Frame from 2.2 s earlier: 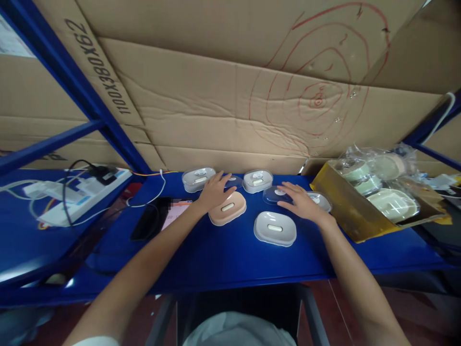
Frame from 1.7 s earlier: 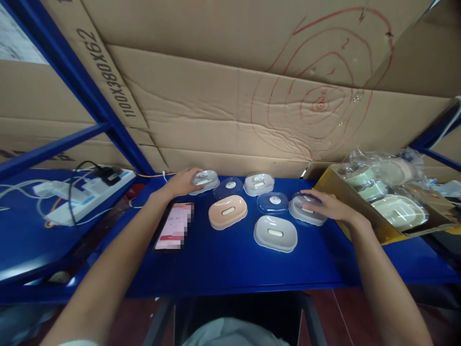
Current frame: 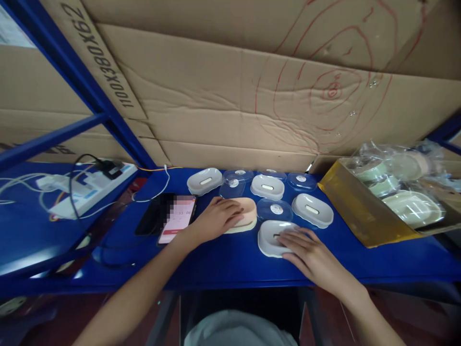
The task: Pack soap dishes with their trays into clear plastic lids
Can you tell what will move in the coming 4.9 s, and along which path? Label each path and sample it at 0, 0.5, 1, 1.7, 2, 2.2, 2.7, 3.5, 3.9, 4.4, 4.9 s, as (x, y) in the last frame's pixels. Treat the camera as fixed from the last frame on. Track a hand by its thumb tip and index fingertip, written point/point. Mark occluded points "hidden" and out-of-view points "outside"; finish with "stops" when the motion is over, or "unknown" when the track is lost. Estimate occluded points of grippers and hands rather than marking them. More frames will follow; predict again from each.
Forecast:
peach soap dish: (239, 211) (240, 181) (230, 191) stops
gray soap dish: (278, 238) (274, 198) (280, 181) (282, 187) (282, 187) (283, 184) (307, 199) stops
gray soap dish: (205, 182) (205, 182) (207, 177) (206, 176) (223, 173) (228, 173) stops
gray soap dish: (267, 186) (267, 186) (267, 186) (267, 186) (267, 186) (267, 186) (265, 179) (297, 176) stops
gray soap dish: (313, 210) (313, 210) (313, 210) (313, 197) (299, 173) (303, 179) stops
cream soap tray: (243, 227) (243, 227) (243, 227) (243, 227) (243, 227) (243, 227) (243, 227) (243, 227) (225, 215) (234, 220) (228, 228)
cream soap tray: hidden (268, 210) (268, 215) (268, 215) (268, 215) (268, 215) (268, 215) (268, 215) (278, 232) (274, 243) (268, 245)
left hand: (242, 216)/(243, 215) (244, 189)/(245, 191) (212, 188)/(215, 177) (210, 178)/(211, 173) (221, 180)/(228, 175) (225, 182)/(231, 174) (238, 193)/(243, 185) (253, 218)/(256, 198) (258, 245)/(267, 222) (257, 263)/(259, 241) (221, 247)/(225, 242)
right hand: (284, 255)/(273, 241) (274, 207)/(270, 202) (288, 187)/(283, 183) (313, 203)/(309, 196) (299, 178)/(294, 170) (271, 186)/(266, 180) (269, 188)/(264, 184) (296, 185)/(289, 179) (271, 208)/(266, 205) (271, 205)/(264, 202) (254, 241)/(249, 237)

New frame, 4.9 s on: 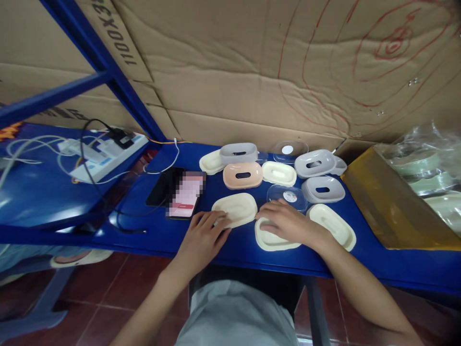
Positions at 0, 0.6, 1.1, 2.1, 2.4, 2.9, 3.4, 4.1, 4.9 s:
peach soap dish: (243, 175) (243, 175) (242, 171) (240, 205) (240, 206) (245, 203) (242, 204) (245, 210) (245, 205)
cream soap tray: (235, 210) (239, 208) (242, 220) (242, 220) (242, 220) hidden hidden hidden hidden
clear plastic lid: (287, 198) (285, 193) (282, 195) (286, 195) (286, 195) (284, 193) (278, 193) (245, 207) (246, 202)
left hand: (227, 227)/(231, 222) (235, 223)/(235, 202) (235, 181)/(240, 176) (232, 220)/(239, 214) (233, 221)/(239, 216) (236, 217)/(241, 211) (234, 217)/(236, 199) stops
right hand: (261, 226)/(256, 221) (287, 201)/(280, 189) (272, 198)/(264, 190) (257, 218)/(250, 209) (255, 218)/(251, 210) (285, 203)/(279, 188) (279, 199)/(276, 184) (253, 224)/(241, 201) (256, 220)/(244, 195)

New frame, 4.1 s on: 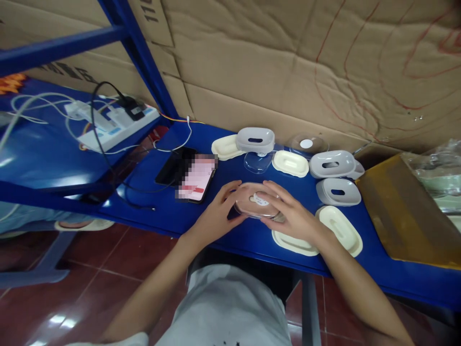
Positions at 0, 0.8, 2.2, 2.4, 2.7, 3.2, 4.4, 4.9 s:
peach soap dish: (256, 202) (257, 196) (280, 182) stops
gray soap dish: (339, 191) (339, 191) (336, 192) (335, 192) (325, 189) (271, 222) stops
cream soap tray: (295, 240) (295, 240) (303, 233) (298, 233) (280, 224) (269, 239) hidden hidden
clear plastic lid: (258, 199) (258, 194) (282, 179) stops
clear plastic lid: (306, 145) (306, 145) (306, 145) (306, 145) (306, 145) (306, 145) (308, 145) (300, 158)
left hand: (245, 212)/(249, 189) (245, 208)/(251, 188) (285, 252)/(290, 233) (279, 249)/(281, 235) (266, 241)/(268, 231) (255, 243)/(265, 215) (253, 243)/(262, 225) (251, 241)/(262, 220)
right hand: (264, 217)/(256, 192) (266, 213)/(259, 186) (333, 197)/(327, 188) (335, 203)/(326, 190) (331, 193)/(319, 185) (272, 246)/(256, 232) (306, 154)/(309, 137) (299, 167)/(298, 150)

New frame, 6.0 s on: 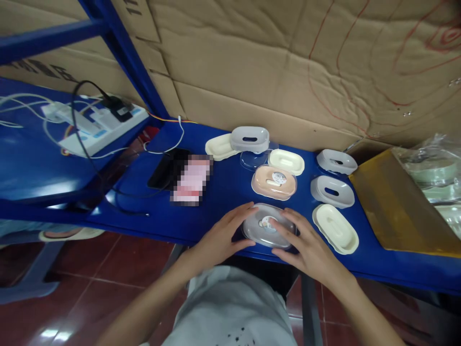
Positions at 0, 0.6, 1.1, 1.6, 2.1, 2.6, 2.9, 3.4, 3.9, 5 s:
gray soap dish: (269, 226) (268, 224) (289, 208) (307, 203) stops
gray soap dish: (250, 139) (250, 139) (250, 139) (250, 139) (250, 139) (250, 139) (248, 155) (262, 205) (262, 211) (257, 211)
cream soap tray: (335, 229) (335, 229) (335, 229) (336, 236) (278, 248) (259, 217) (258, 215) (266, 224) (264, 227) hidden
cream soap tray: (222, 147) (222, 147) (223, 147) (225, 130) (226, 134) (233, 133) (229, 140) stops
clear plastic lid: (269, 223) (268, 221) (290, 205) (308, 201) stops
left hand: (253, 243)/(258, 208) (255, 243)/(260, 209) (227, 162)/(225, 138) (225, 143)/(219, 124) (227, 148)/(218, 129) (234, 142)/(226, 133) (249, 168)/(248, 150) (253, 219)/(261, 207) (253, 230)/(264, 214) (266, 160)/(270, 151)
right hand: (277, 248)/(271, 222) (272, 247)/(267, 218) (298, 226)/(297, 204) (332, 251)/(335, 231) (273, 266)/(271, 240) (263, 236)/(256, 213) (275, 233)/(265, 213) (274, 233)/(287, 206) (272, 231)/(272, 216) (271, 234)/(268, 214)

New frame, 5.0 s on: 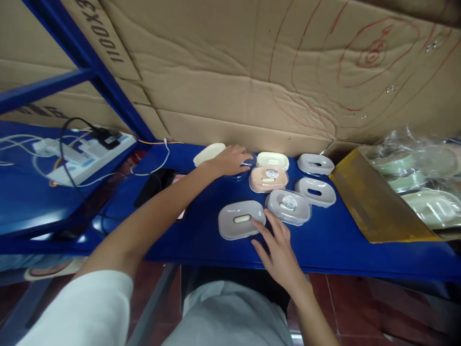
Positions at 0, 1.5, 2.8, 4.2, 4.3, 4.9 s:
gray soap dish: (242, 219) (246, 218) (237, 210) stops
gray soap dish: (316, 192) (316, 192) (316, 192) (302, 179) stops
clear plastic lid: (240, 157) (246, 216) (237, 207) stops
clear plastic lid: (238, 168) (238, 168) (236, 173) (227, 167) (228, 168) (230, 172)
left hand: (249, 169)/(252, 161) (244, 239)/(258, 217) (246, 183)/(239, 168) (228, 178)/(228, 163) (227, 174)/(227, 160) (208, 168)/(211, 158)
right hand: (256, 240)/(252, 221) (260, 237)/(261, 215) (257, 238)/(257, 213) (301, 179)/(297, 176) stops

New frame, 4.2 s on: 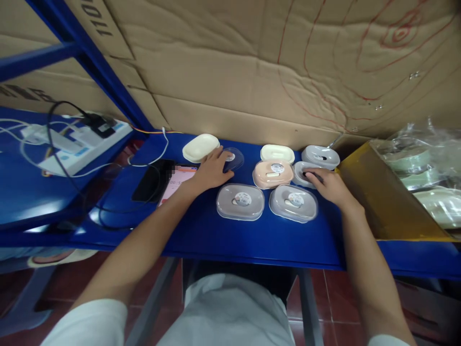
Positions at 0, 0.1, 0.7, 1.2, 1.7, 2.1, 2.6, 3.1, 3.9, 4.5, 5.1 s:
gray soap dish: (308, 175) (309, 175) (308, 175) (308, 175) (308, 176) (307, 175) (308, 175) (307, 175) (309, 174) (311, 163) (286, 169)
cream soap tray: (200, 148) (200, 148) (208, 149) (211, 148) (211, 150) (212, 148) (214, 150) (217, 151) (236, 163) stops
clear plastic lid: (230, 161) (231, 161) (233, 166) (233, 166) (238, 164) (209, 144) (212, 146) (215, 148) (234, 157) (231, 152) (226, 147)
left hand: (230, 172)/(231, 156) (230, 168)/(229, 153) (209, 160)/(213, 150) (222, 160)/(218, 153) (243, 177)/(236, 157) (217, 160)/(208, 139) (220, 160)/(210, 143) (223, 164)/(213, 146) (235, 167)/(230, 150) (234, 165)/(231, 149) (237, 177)/(231, 163)
right hand: (306, 175)/(302, 172) (306, 175)/(302, 173) (305, 175)/(300, 174) (304, 176)/(300, 175) (304, 176)/(300, 174) (304, 176)/(300, 175) (304, 176)/(300, 174) (304, 176)/(299, 174) (302, 182)/(299, 175) (312, 172)/(308, 162) (291, 189)/(284, 173)

